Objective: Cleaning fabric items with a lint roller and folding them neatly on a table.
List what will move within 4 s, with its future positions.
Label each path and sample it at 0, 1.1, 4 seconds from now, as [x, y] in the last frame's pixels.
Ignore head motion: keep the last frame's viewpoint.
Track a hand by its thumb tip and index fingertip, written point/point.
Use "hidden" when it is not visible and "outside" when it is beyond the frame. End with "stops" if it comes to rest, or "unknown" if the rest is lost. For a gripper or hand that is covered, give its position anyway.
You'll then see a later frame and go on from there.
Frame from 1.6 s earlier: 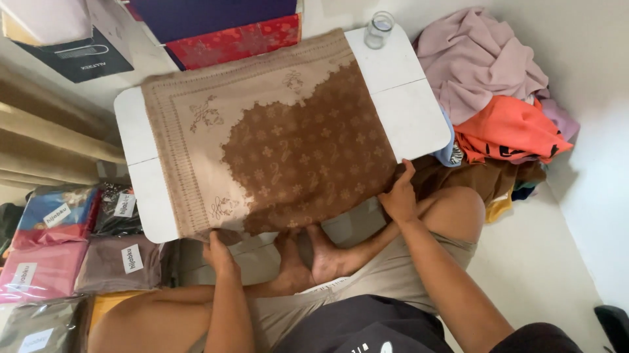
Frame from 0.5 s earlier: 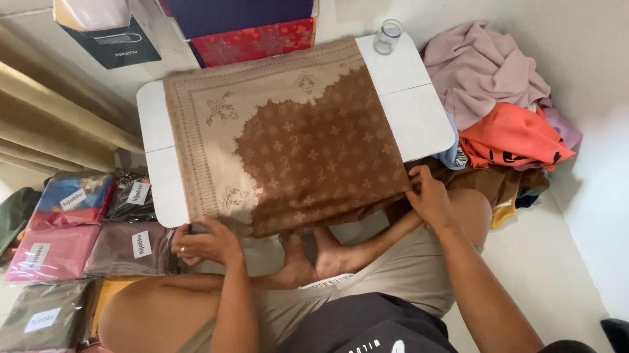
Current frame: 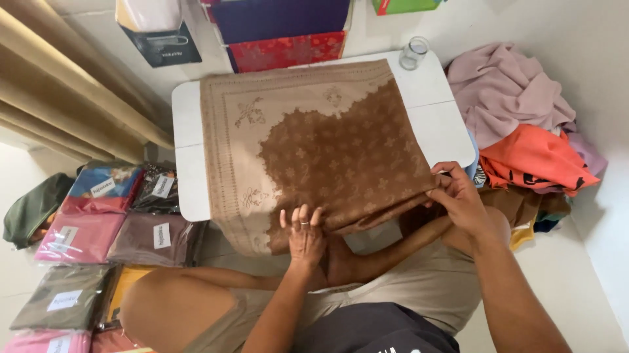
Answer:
brown and beige patterned scarf: [313, 152] [390, 136] [335, 163]
left hand: [319, 224]/[318, 207] [178, 115]/[189, 110] [11, 101]/[25, 106]
right hand: [429, 189]/[430, 169] outside [522, 2]/[515, 1]

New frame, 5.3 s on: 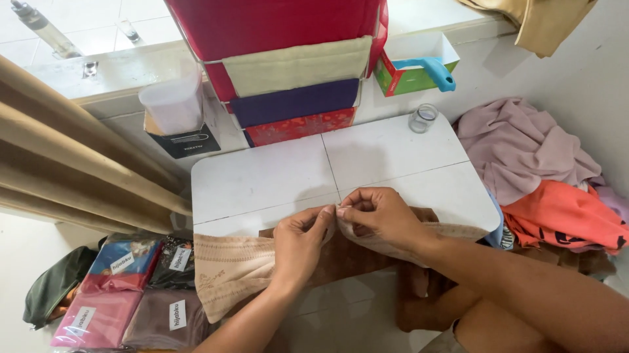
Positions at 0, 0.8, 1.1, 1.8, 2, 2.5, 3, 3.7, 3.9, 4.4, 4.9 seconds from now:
brown and beige patterned scarf: [329, 260] [334, 257] [337, 255] [253, 294] [212, 281] [286, 233] [341, 271] [311, 252] [312, 253] [334, 223] [334, 226]
left hand: [329, 212]/[335, 212] [334, 223]/[332, 215] [336, 243]/[336, 232] [101, 310]/[107, 287] [65, 279]/[73, 258] [27, 234]/[38, 227] [53, 283]/[63, 272] [97, 266]/[87, 257] [80, 287]/[85, 276] [174, 191]/[174, 190] [224, 178]/[219, 176]
right hand: [341, 216]/[341, 211] [355, 185]/[332, 215] [362, 167]/[345, 188] [348, 231]/[348, 226] [370, 192]/[382, 199] [492, 190]/[509, 169] [609, 194]/[614, 167] [539, 207]/[530, 190] [557, 216]/[554, 204] [481, 135]/[476, 130] [405, 141]/[407, 130]

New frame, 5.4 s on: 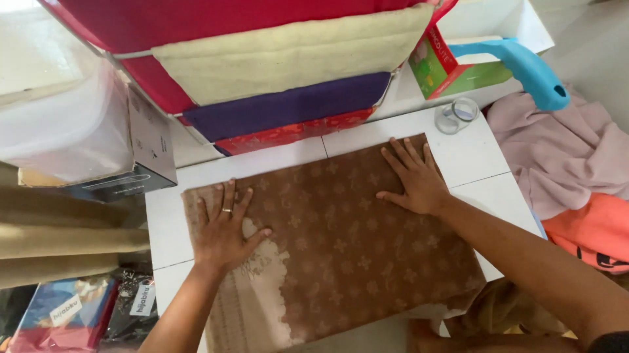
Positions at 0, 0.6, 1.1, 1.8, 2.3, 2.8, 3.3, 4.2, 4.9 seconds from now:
brown and beige patterned scarf: [329, 250] [318, 226] stops
blue lint roller: [511, 57] [511, 57] [511, 57] [511, 37] [469, 176] [436, 204] [412, 116] [391, 207] [386, 226]
left hand: [270, 232]/[249, 192] [256, 207]/[236, 167] [251, 210]/[227, 171] [239, 225]/[238, 186] [230, 266]/[227, 218] [231, 270]/[236, 219] [236, 267]/[237, 221] [238, 270]/[241, 216] [237, 269]/[241, 219]
right hand: [377, 195]/[382, 149] [370, 169]/[376, 124] [372, 177]/[376, 132] [500, 45]/[578, 6] [506, 213]/[519, 183] [465, 226]/[463, 194] [430, 139]/[432, 112] [410, 240]/[409, 218] [400, 271]/[401, 243]

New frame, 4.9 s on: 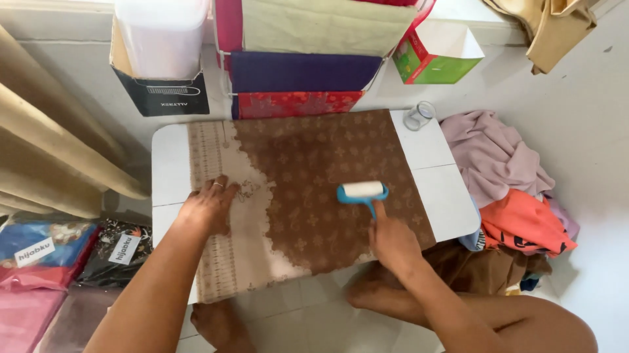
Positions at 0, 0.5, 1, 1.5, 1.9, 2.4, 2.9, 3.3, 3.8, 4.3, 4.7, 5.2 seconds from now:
blue lint roller: [365, 195] [343, 206] [315, 122] [344, 265] [301, 164] [297, 166] [291, 235] [256, 116] [279, 231] [225, 178] [219, 118] [242, 257]
left hand: [224, 234]/[234, 187] [223, 238]/[237, 189] [218, 235]/[233, 188] [207, 247]/[218, 181] [211, 245]/[208, 178] [205, 245]/[207, 175] [206, 249]/[209, 182] [207, 246]/[208, 182] [194, 245]/[196, 179] [162, 209]/[177, 171] [154, 208]/[168, 171] [165, 205]/[179, 178]
right hand: [377, 226]/[377, 207] [357, 232]/[357, 214] [320, 145]/[322, 131] [354, 301]/[354, 275] [305, 187]/[309, 173] [297, 199]/[301, 186] [297, 265]/[304, 239] [252, 137]/[259, 122] [274, 273]/[278, 245] [219, 211]/[227, 186] [211, 151]/[220, 129] [249, 301]/[249, 265]

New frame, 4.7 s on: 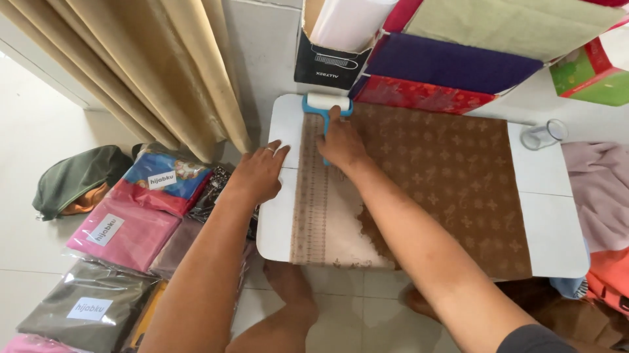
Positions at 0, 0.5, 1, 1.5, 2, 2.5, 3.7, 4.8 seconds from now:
blue lint roller: [327, 107] [325, 246] [362, 250] [541, 255] [509, 221] [489, 134] [446, 134] [421, 208]
left hand: [268, 178]/[284, 148] [276, 178]/[293, 156] [294, 244]/[304, 207] [285, 242]/[298, 200] [289, 220]/[308, 169] [285, 225]/[310, 172] [292, 224]/[309, 177] [290, 219]/[307, 172]
right hand: [322, 137]/[334, 118] [334, 287]/[340, 253] [399, 262]/[385, 253] [580, 270]/[560, 254] [523, 249]/[525, 223] [495, 161]/[498, 139] [448, 161]/[451, 142] [426, 238]/[427, 217]

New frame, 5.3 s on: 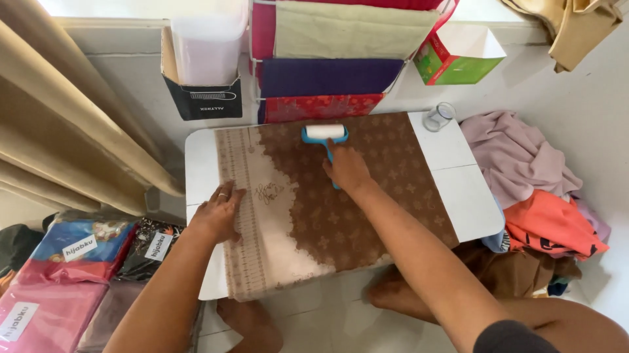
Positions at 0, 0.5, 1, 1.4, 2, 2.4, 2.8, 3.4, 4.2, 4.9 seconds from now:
blue lint roller: [325, 137] [349, 261] [285, 144] [281, 130] [292, 261] [252, 133] [260, 171] [253, 195] [239, 215] [319, 257]
left hand: [236, 239]/[241, 190] [237, 236]/[236, 187] [236, 236]/[234, 189] [233, 235]/[232, 187] [232, 235]/[231, 186] [232, 232]/[230, 187] [229, 232]/[229, 186] [201, 217]/[212, 188] [192, 208]/[206, 181] [231, 254]/[232, 208]
right hand: [328, 163]/[331, 144] [360, 299]/[354, 272] [289, 162]/[290, 147] [283, 152]/[284, 135] [304, 287]/[300, 260] [257, 156]/[257, 140] [260, 203]/[262, 184] [255, 217]/[254, 201] [235, 250]/[243, 224] [353, 256]/[334, 255]

